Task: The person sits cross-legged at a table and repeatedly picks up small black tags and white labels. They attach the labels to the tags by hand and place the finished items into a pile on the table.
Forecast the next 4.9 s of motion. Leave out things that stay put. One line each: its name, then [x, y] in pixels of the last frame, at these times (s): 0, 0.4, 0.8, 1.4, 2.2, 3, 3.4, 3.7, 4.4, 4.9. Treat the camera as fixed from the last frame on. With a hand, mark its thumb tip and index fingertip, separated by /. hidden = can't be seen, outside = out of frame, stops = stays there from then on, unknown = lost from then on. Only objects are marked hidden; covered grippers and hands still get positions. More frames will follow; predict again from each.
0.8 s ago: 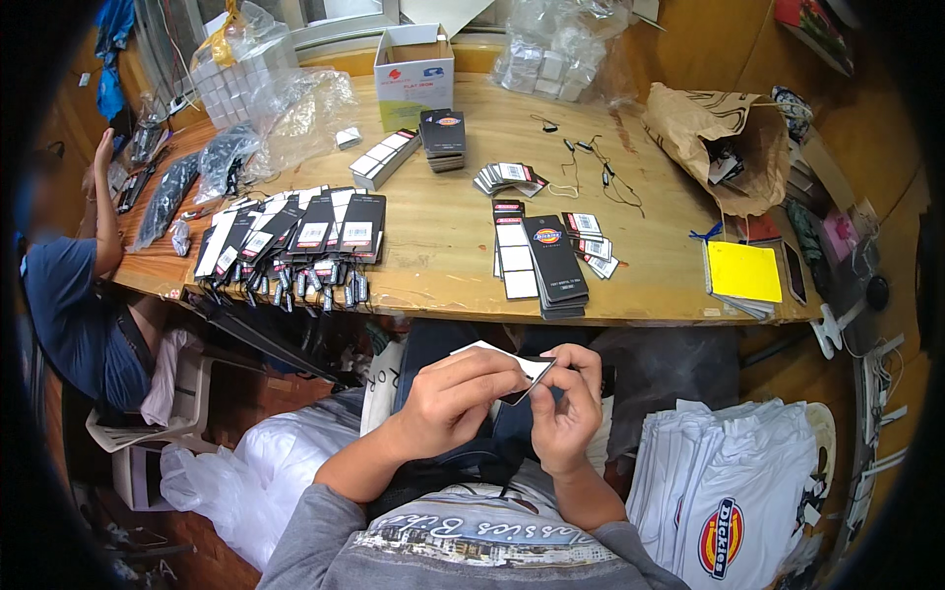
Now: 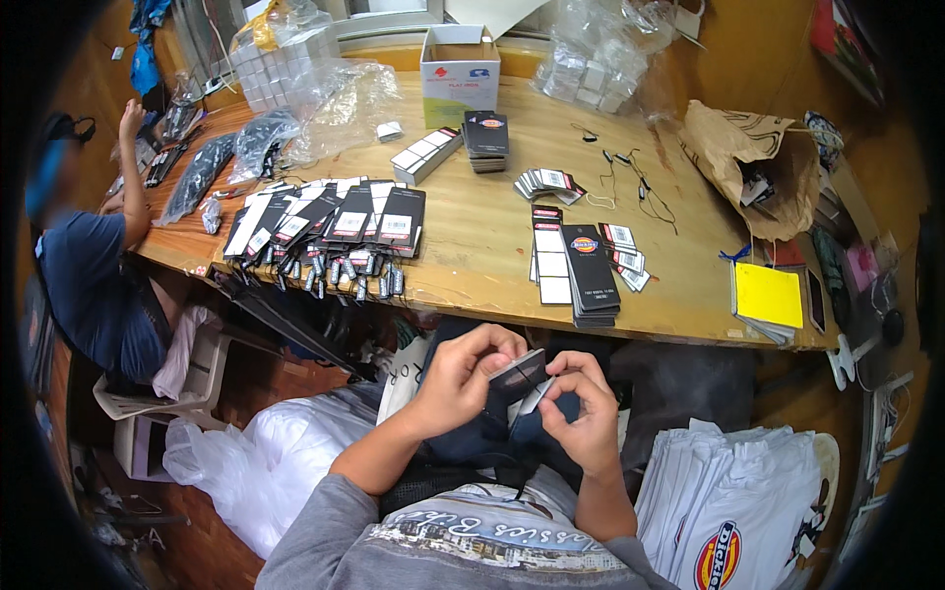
black tag bundle with labels and string: [520, 378] [524, 374] [529, 383] [517, 392] hidden [456, 274] [462, 244] stops
black Dickies tag: [589, 265] [589, 265] [589, 265] [589, 265] [589, 265] [589, 265] [589, 265] [589, 265] [588, 249] [613, 240]
long white label strip: [551, 261] [551, 261] [551, 261] [551, 261] [551, 261] [551, 261] [551, 261] [551, 261] [548, 247] [543, 240]
left hand: [504, 357]/[509, 358] [483, 344]/[477, 342] [463, 326]/[467, 325] [542, 391]/[541, 370] [541, 423]/[547, 361] [443, 253]/[459, 246] [478, 230]/[482, 216] [550, 275]/[540, 209] [540, 255]/[526, 204] [552, 229]/[522, 181]
right hand: [537, 404]/[549, 397] [549, 403]/[558, 398] [555, 396]/[553, 382] [569, 389]/[568, 380] [553, 408]/[549, 405] [521, 393]/[518, 384] [515, 399]/[513, 379] [598, 286]/[584, 218] [592, 270]/[581, 202] [611, 228]/[619, 192]

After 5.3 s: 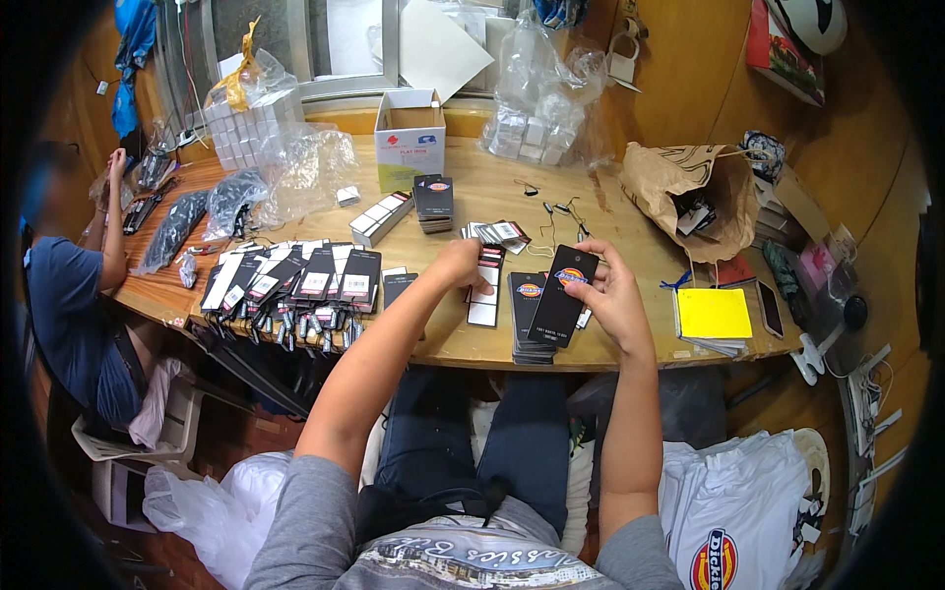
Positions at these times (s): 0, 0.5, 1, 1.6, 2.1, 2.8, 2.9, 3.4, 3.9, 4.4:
black Dickies tag: [563, 296] [563, 338] [504, 384] [500, 374] [499, 377] [513, 389] [511, 388] [512, 391] [514, 401] [513, 384]
small white barcode label: [559, 280] [559, 280] [559, 280] [576, 295] [499, 363] [514, 377] [511, 376] [511, 378] [517, 387] [526, 394]
black string with plastic fastener: [582, 233] [582, 233] [582, 233] [582, 233] [582, 233] [597, 259] [596, 259] [638, 228] hidden hidden
left hand: [483, 296]/[476, 254] [487, 260]/[480, 240] [501, 366]/[502, 347] [486, 347]/[489, 342] [484, 358]/[485, 349] [500, 369]/[500, 362] [500, 369]/[499, 362] [494, 369]/[494, 367] [505, 375]/[494, 369] [518, 392]/[514, 378]
right hand: [566, 289]/[576, 252] [573, 317]/[575, 284] [574, 292]/[571, 283] [581, 303]/[586, 306] [607, 279]/[610, 280] [621, 300]/[618, 290] [627, 295]/[623, 285] [672, 178]/[669, 171] [566, 387]/[566, 377] [544, 393]/[545, 387]

